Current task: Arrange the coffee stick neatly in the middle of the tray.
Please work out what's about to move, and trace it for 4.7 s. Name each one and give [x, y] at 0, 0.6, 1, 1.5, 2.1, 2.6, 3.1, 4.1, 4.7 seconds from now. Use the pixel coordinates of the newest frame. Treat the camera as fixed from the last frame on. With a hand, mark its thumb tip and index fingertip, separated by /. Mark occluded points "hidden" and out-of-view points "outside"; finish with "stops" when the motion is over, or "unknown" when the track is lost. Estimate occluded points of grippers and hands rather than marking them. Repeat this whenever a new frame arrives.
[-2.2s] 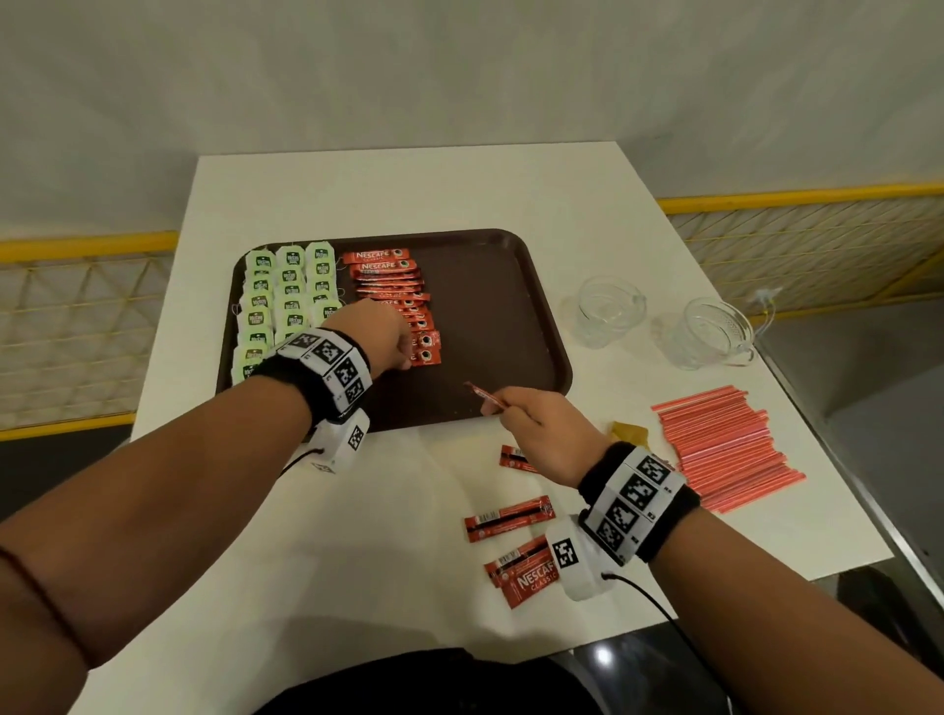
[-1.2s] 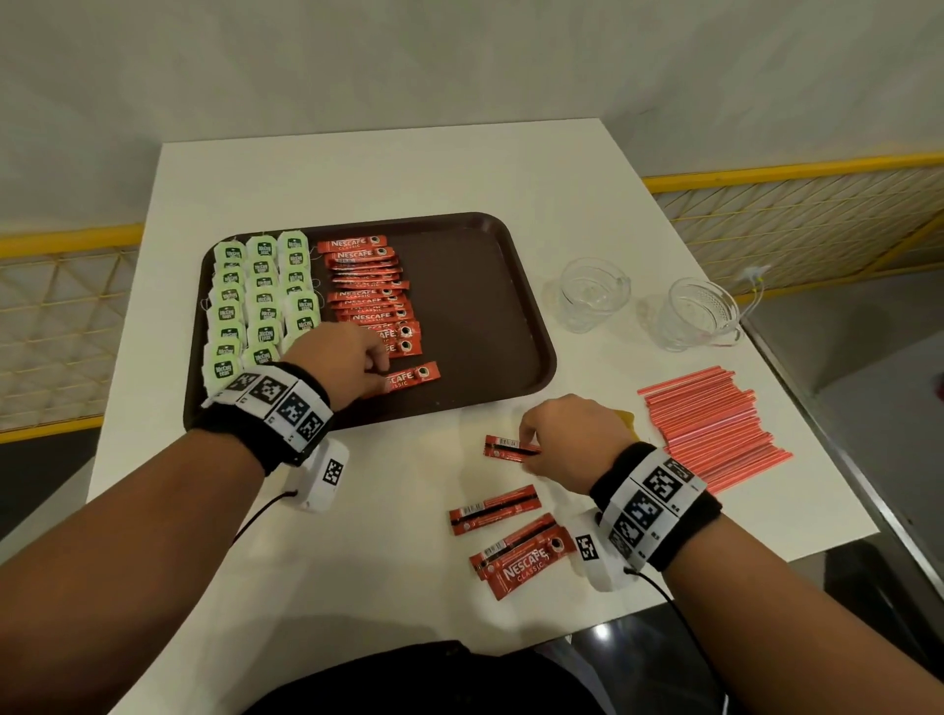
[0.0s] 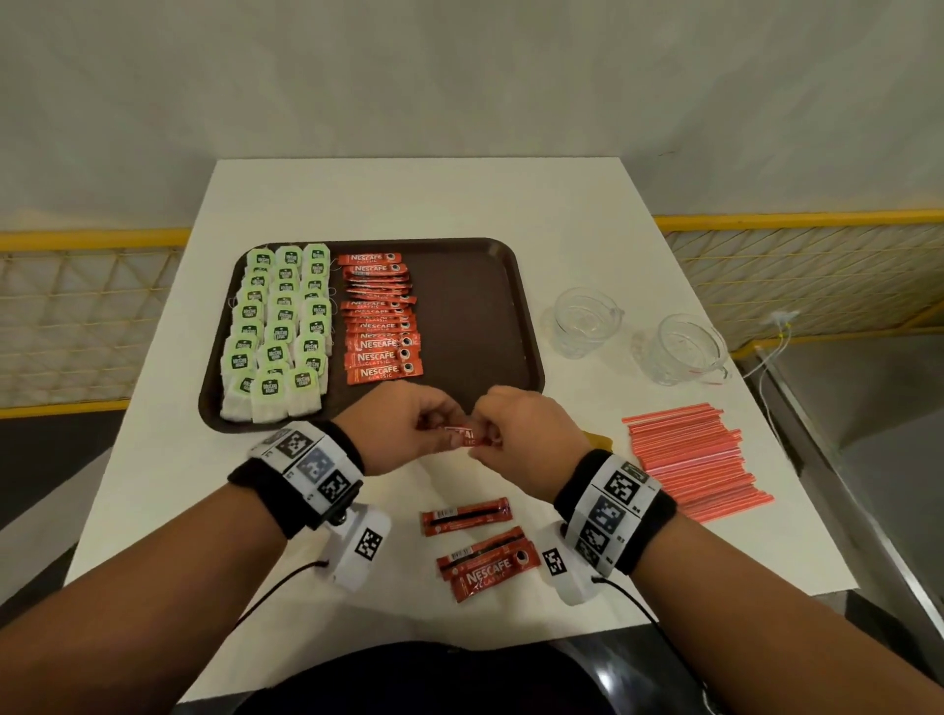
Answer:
red Nescafe coffee stick: [463, 435] [393, 391] [400, 381] [387, 377] stops
red Nescafe coffee stick: [466, 516] [462, 523] [461, 485] [471, 448] [389, 401] [390, 388] stops
red Nescafe coffee stick: [479, 550] [479, 550] [479, 550] [479, 550] [479, 550] [472, 523] [483, 495] [434, 405] [391, 397]
red Nescafe coffee stick: [494, 569] [494, 569] [494, 569] [494, 569] [483, 572] [478, 509] [478, 493] [394, 400] [388, 396]
left hand: [463, 439]/[464, 432] [388, 396]/[375, 374] [387, 395]/[383, 386] [466, 427]/[456, 457] [373, 397]/[372, 391] [379, 393]/[373, 378] [471, 494]/[474, 478] [383, 387]/[384, 387] [370, 400]/[373, 392]
right hand: [468, 448]/[478, 437] [485, 523]/[490, 506] [482, 490]/[496, 483] [473, 450]/[484, 447] [494, 567]/[485, 526] [491, 514]/[498, 503] [496, 484]/[495, 481] [439, 407]/[454, 426] [421, 390]/[421, 398]

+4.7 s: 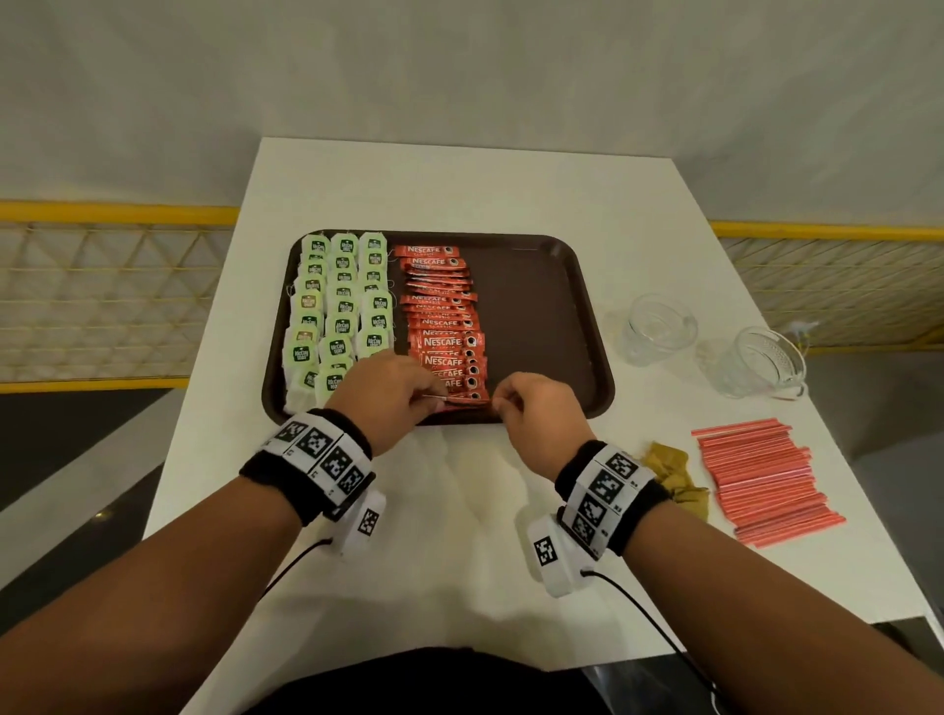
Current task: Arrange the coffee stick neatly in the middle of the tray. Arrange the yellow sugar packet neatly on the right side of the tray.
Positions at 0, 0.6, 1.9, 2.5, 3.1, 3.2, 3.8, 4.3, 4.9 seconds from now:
yellow sugar packet: hidden hidden [654, 470] [682, 440] [673, 373] [661, 364] [500, 262] [504, 257] [509, 251]
yellow sugar packet: hidden hidden [662, 457] [676, 425] [679, 383] [670, 377] [628, 352] [614, 334] [541, 275]
left hand: [443, 402]/[445, 393] [439, 408]/[447, 406] [654, 475]/[647, 457] [664, 421]/[664, 415] [662, 389]/[665, 364] [647, 383]/[651, 357] [491, 262]/[477, 261] [565, 235]/[539, 251] [542, 282]/[530, 281]
right hand: [496, 394]/[495, 402] [477, 400]/[477, 390] [675, 452]/[669, 447] [685, 428]/[690, 437] [653, 389]/[670, 398] [644, 381]/[650, 384] [623, 351]/[630, 358] [619, 329]/[621, 331] [617, 415]/[619, 401]

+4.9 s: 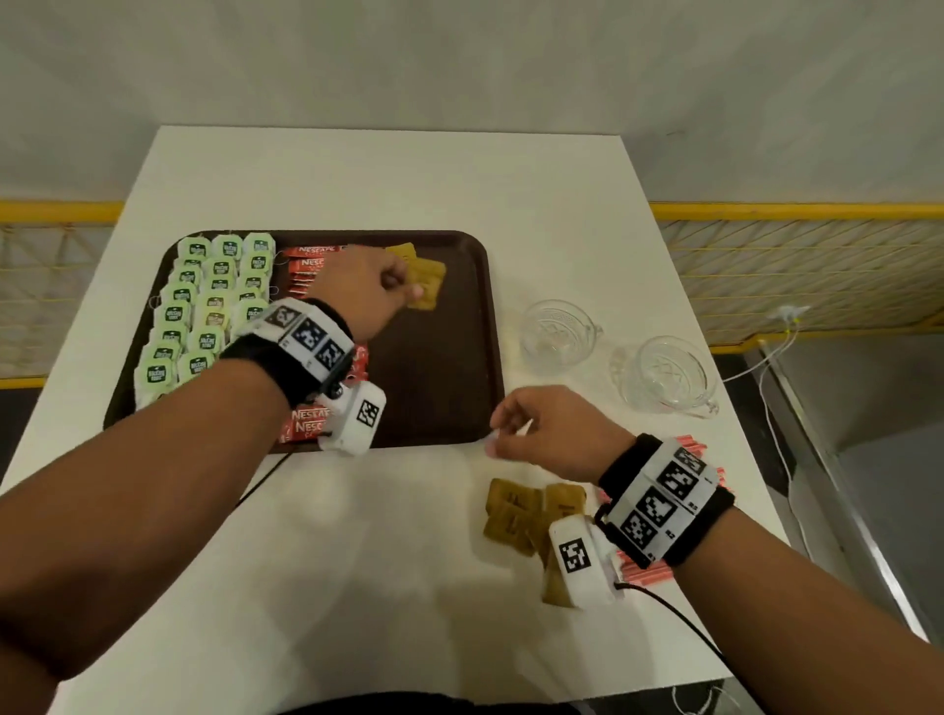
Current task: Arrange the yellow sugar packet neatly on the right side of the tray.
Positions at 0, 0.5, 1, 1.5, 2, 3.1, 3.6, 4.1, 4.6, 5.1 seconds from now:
yellow sugar packet: [423, 282] [408, 273] stops
yellow sugar packet: hidden hidden [517, 498] [522, 501] [517, 442] [415, 293] stops
yellow sugar packet: hidden hidden [517, 448] [567, 437] [541, 431] [508, 396] [492, 372] [419, 308] stops
left hand: [420, 291]/[409, 289] [400, 276]/[386, 270] [470, 284]/[455, 282] [514, 511]/[497, 475] [502, 431]/[508, 419] [418, 300]/[384, 271] [496, 361]/[480, 359] [419, 313]/[404, 307] [414, 296]/[396, 291] [433, 295]/[428, 281]
right hand: [485, 444]/[495, 425] [507, 529]/[518, 509] [518, 450]/[526, 450] [555, 451]/[553, 435] [523, 449]/[513, 437] [507, 402]/[512, 403] [511, 369]/[505, 368] [533, 430]/[536, 418] [553, 508]/[560, 477] [549, 515]/[551, 486]

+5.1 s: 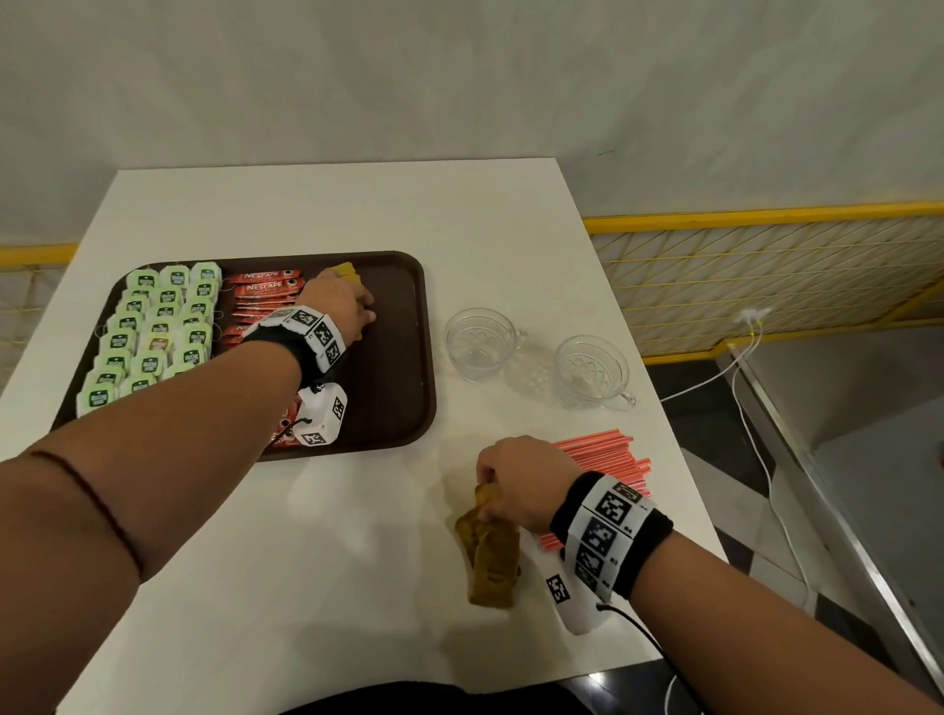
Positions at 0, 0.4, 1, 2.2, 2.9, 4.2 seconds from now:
yellow sugar packet: [469, 531] [469, 531] [458, 503] [345, 343] stops
yellow sugar packet: [488, 497] [493, 501] [485, 476] [389, 402] [345, 361] [349, 360]
yellow sugar packet: hidden hidden hidden hidden [402, 407] [379, 375]
left hand: [370, 311]/[367, 298] [457, 449]/[445, 442] [448, 486]/[457, 475] [346, 338]/[332, 321] [340, 361]/[339, 357] [362, 382]/[364, 387]
right hand: [476, 511]/[481, 485] [476, 488]/[483, 482] [491, 454]/[479, 452] [387, 380]/[408, 399] [388, 399]/[382, 388] [387, 396]/[386, 395]

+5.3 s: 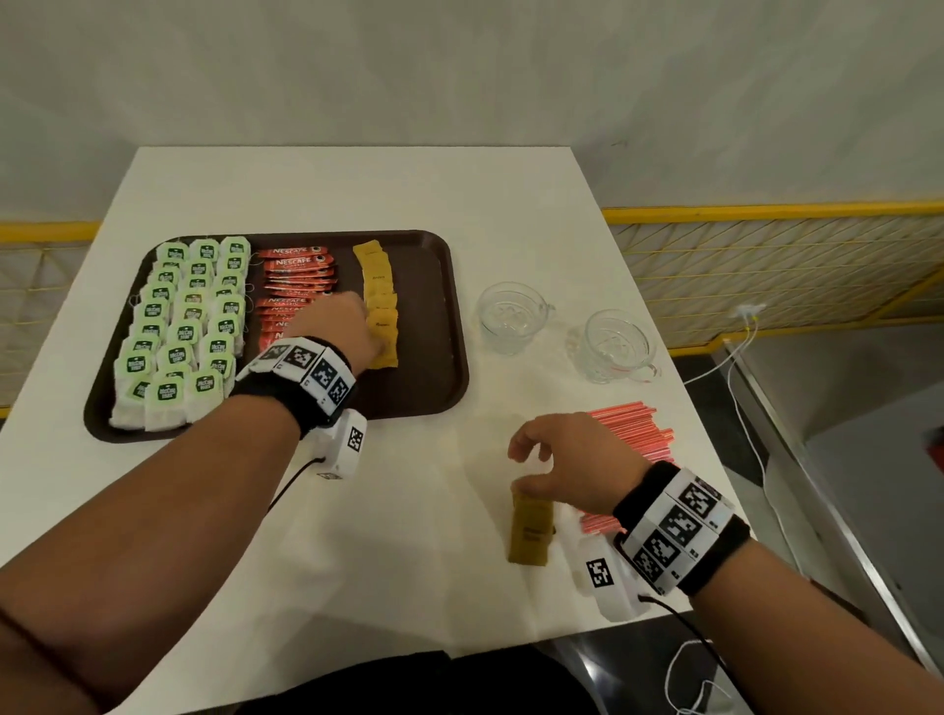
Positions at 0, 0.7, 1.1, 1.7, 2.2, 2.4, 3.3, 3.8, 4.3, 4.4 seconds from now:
yellow sugar packet: [529, 543] [526, 528] [485, 470] [438, 377] [370, 372] [380, 371] hidden hidden [384, 364] [384, 364]
yellow sugar packet: [531, 509] [538, 504] [531, 484] [483, 392] [444, 382] [453, 374] [408, 362] [387, 388] stops
yellow sugar packet: hidden hidden hidden [526, 478] [526, 478] [526, 478] [528, 479] [530, 480] [509, 443] [502, 422]
left hand: [385, 342]/[360, 321] [539, 553]/[512, 514] [496, 490]/[484, 471] [453, 392]/[458, 379] [372, 373]/[348, 350] [382, 367]/[363, 345] [406, 363]/[411, 343] [389, 384]/[384, 359] [506, 441]/[498, 417] [504, 437]/[500, 419]
right hand: [510, 483]/[509, 457] [539, 504]/[546, 498] [526, 484]/[556, 489] [455, 400]/[454, 397] [448, 381]/[448, 383] [444, 388]/[439, 376] [416, 377]/[417, 371] [517, 474]/[519, 435] [502, 452]/[519, 444] [493, 436]/[506, 418]

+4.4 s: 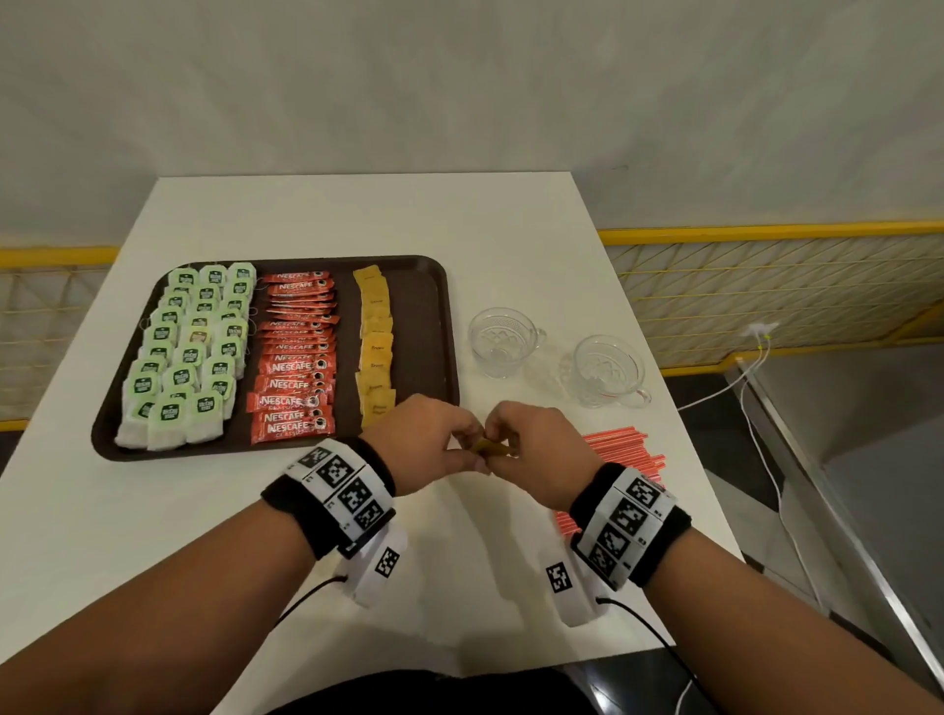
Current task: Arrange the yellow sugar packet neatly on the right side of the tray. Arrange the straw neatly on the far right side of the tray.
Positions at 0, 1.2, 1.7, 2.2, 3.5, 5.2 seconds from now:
yellow sugar packet: [490, 447] [380, 420] [380, 420] [380, 420] [380, 420] hidden
bunch of red straws: [615, 444] [615, 444] [615, 467] [620, 464] [622, 472] [404, 301]
left hand: [489, 463]/[485, 445] [565, 439]/[545, 416] [605, 485]/[589, 449] [618, 478]/[604, 459] [612, 476]/[594, 476] [418, 331]/[397, 339]
right hand: [478, 462]/[491, 443] [652, 446]/[637, 418] [652, 456]/[642, 446] [632, 474]/[627, 461] [630, 471]/[631, 472] [455, 387]/[464, 378]

